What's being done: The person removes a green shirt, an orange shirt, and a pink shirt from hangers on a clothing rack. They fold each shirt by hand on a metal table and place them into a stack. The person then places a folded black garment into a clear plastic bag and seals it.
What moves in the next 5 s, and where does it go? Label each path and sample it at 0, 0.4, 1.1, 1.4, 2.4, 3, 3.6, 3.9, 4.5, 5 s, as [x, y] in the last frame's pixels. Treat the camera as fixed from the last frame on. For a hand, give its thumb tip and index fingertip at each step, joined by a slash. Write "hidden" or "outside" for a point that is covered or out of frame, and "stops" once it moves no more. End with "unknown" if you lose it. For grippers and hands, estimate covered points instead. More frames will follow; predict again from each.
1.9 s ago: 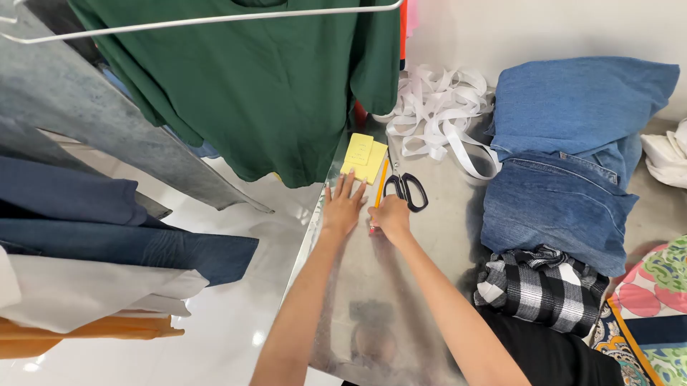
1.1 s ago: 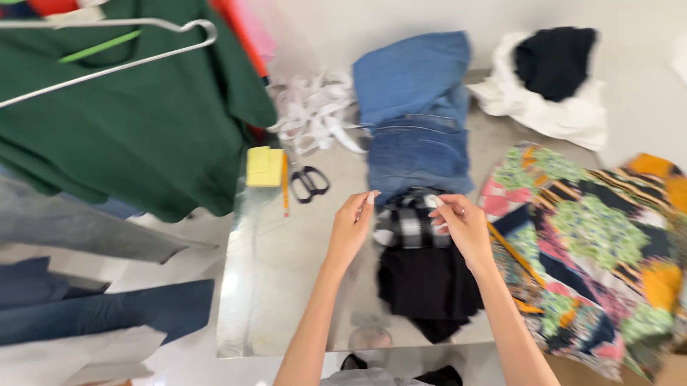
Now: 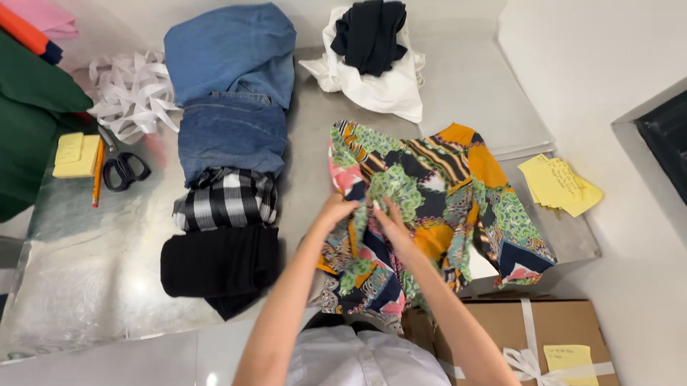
colorful patterned blouse: [419, 214] [406, 213] [415, 210] [407, 224] [395, 204] [414, 168] [374, 175] [374, 145] [362, 130] [356, 127]
left hand: [366, 207]/[356, 206] [424, 170]/[413, 188] [386, 186]/[361, 186] [433, 186]/[415, 194] [422, 184]/[399, 174] [399, 181]/[369, 164] [349, 136]/[368, 156] [341, 105]/[337, 126] [342, 118]/[333, 116] [329, 127]/[325, 134]
right hand: [371, 205]/[382, 198] [440, 179]/[428, 186] [429, 205]/[463, 198] [430, 236]/[428, 206] [410, 161]/[398, 151] [436, 161]/[447, 149] [385, 152]/[388, 151] [371, 114]/[390, 110] [361, 129]/[358, 110] [363, 115]/[369, 95]

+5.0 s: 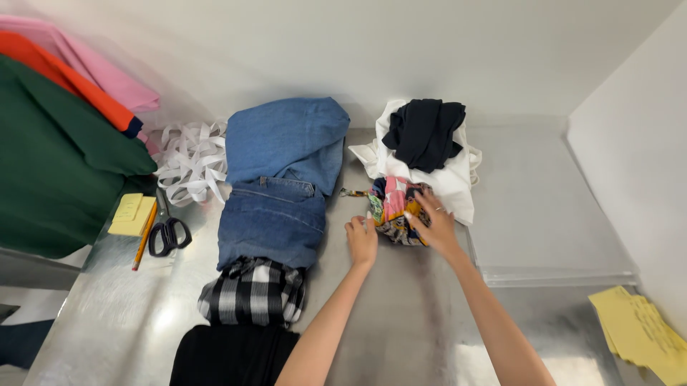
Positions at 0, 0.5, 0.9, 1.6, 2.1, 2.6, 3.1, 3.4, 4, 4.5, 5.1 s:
colorful patterned blouse: [397, 209] [403, 188] stops
left hand: [368, 216]/[363, 219] [310, 265]/[320, 262] outside outside outside outside outside outside outside outside outside
right hand: [405, 214]/[414, 190] [405, 257]/[399, 243] [305, 344]/[301, 343] outside outside [11, 166]/[26, 145] [15, 103]/[45, 86] outside outside outside outside

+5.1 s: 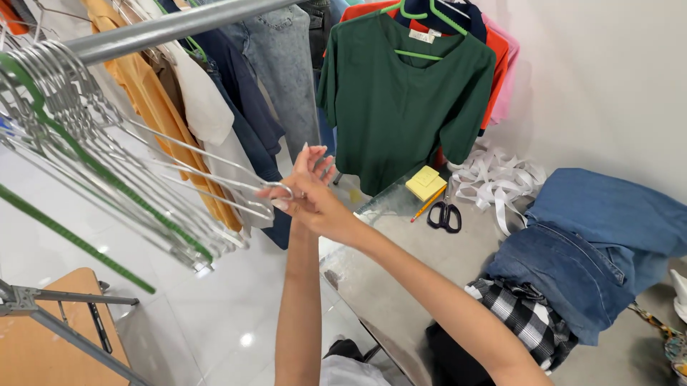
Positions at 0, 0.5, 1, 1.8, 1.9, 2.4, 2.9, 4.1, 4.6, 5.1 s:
dark green shirt: [399, 99] [399, 99] [399, 99] [387, 93] [386, 91] [387, 100] [392, 151] [407, 133] [406, 132] [388, 142]
left hand: [301, 148]/[316, 150] [355, 116]/[363, 121] [412, 79]/[417, 85] [482, 62]/[471, 66] [482, 61]/[464, 69] [448, 93]/[438, 85] [394, 110]/[388, 125] [384, 63]/[382, 58] [368, 54]/[370, 56] [307, 82]/[309, 88]
right hand: [277, 202]/[272, 193] [466, 146]/[466, 144] [498, 116]/[496, 113] [480, 75]/[479, 67] [477, 82]/[472, 77] [444, 137]/[443, 140] [408, 140]/[405, 142] [474, 117]/[466, 120] [470, 106]/[459, 111] [443, 100]/[436, 104]

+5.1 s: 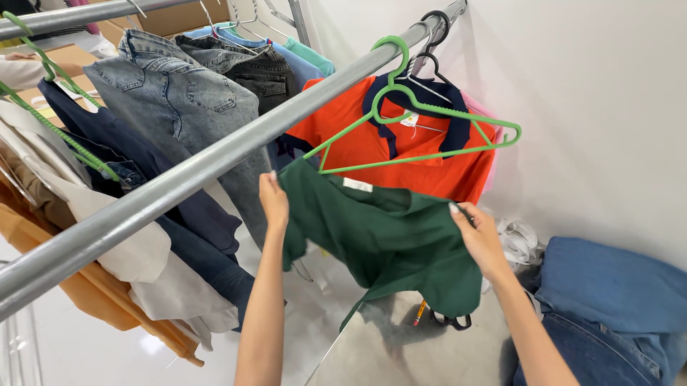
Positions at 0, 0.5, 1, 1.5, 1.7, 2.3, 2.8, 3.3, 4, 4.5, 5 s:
dark green shirt: [381, 236] [364, 303] outside outside outside outside outside outside outside outside outside
left hand: [273, 175]/[277, 180] [298, 244]/[287, 237] outside outside outside outside outside outside outside unknown
right hand: [453, 208]/[444, 209] [445, 265]/[441, 261] outside outside outside outside outside outside outside outside outside

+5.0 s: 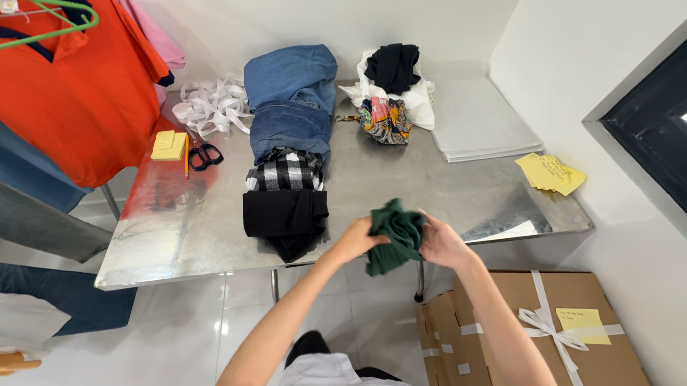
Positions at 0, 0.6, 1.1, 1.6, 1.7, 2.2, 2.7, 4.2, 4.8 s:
dark green shirt: [395, 236] [395, 183] [433, 154] [425, 129] [424, 130] [425, 134] [435, 129] stops
left hand: [391, 242]/[392, 225] [382, 165]/[383, 175] [388, 124]/[390, 128] [374, 117]/[380, 120] [377, 120]/[383, 123] [366, 125]/[372, 128] [323, 89]/[329, 93] [71, 74]/[84, 80] [76, 31]/[50, 7]
right hand: [420, 209]/[407, 223] [411, 177]/[412, 157] [440, 129]/[447, 134] [414, 126]/[421, 107] [403, 139]/[414, 117] [409, 140]/[415, 119] [383, 96]/[375, 84] [132, 59]/[124, 72] outside

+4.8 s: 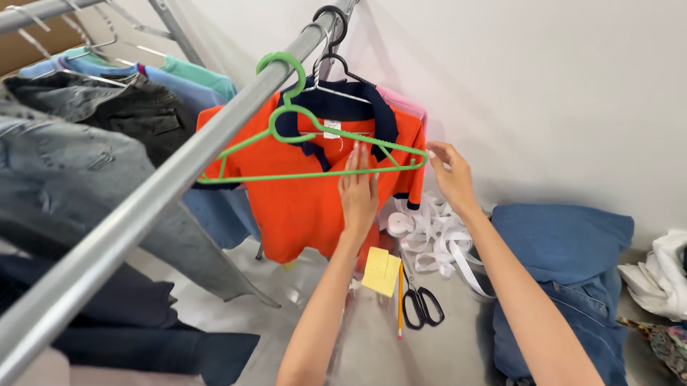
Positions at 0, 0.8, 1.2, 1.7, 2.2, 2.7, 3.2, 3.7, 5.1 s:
orange polo shirt with navy collar: [311, 182] [319, 181] [333, 203] [344, 254] [280, 311] [368, 339] outside outside outside
left hand: [376, 177]/[366, 151] [422, 167]/[411, 150] [411, 196]/[405, 195] [303, 239]/[314, 242] [302, 280]/[309, 274] [333, 354]/[307, 307] outside/[274, 365] outside outside
right hand: [431, 155]/[428, 142] [418, 186]/[414, 185] [403, 206]/[395, 202] [355, 228]/[353, 228] [310, 289]/[300, 265] [378, 353]/[368, 339] outside outside unknown

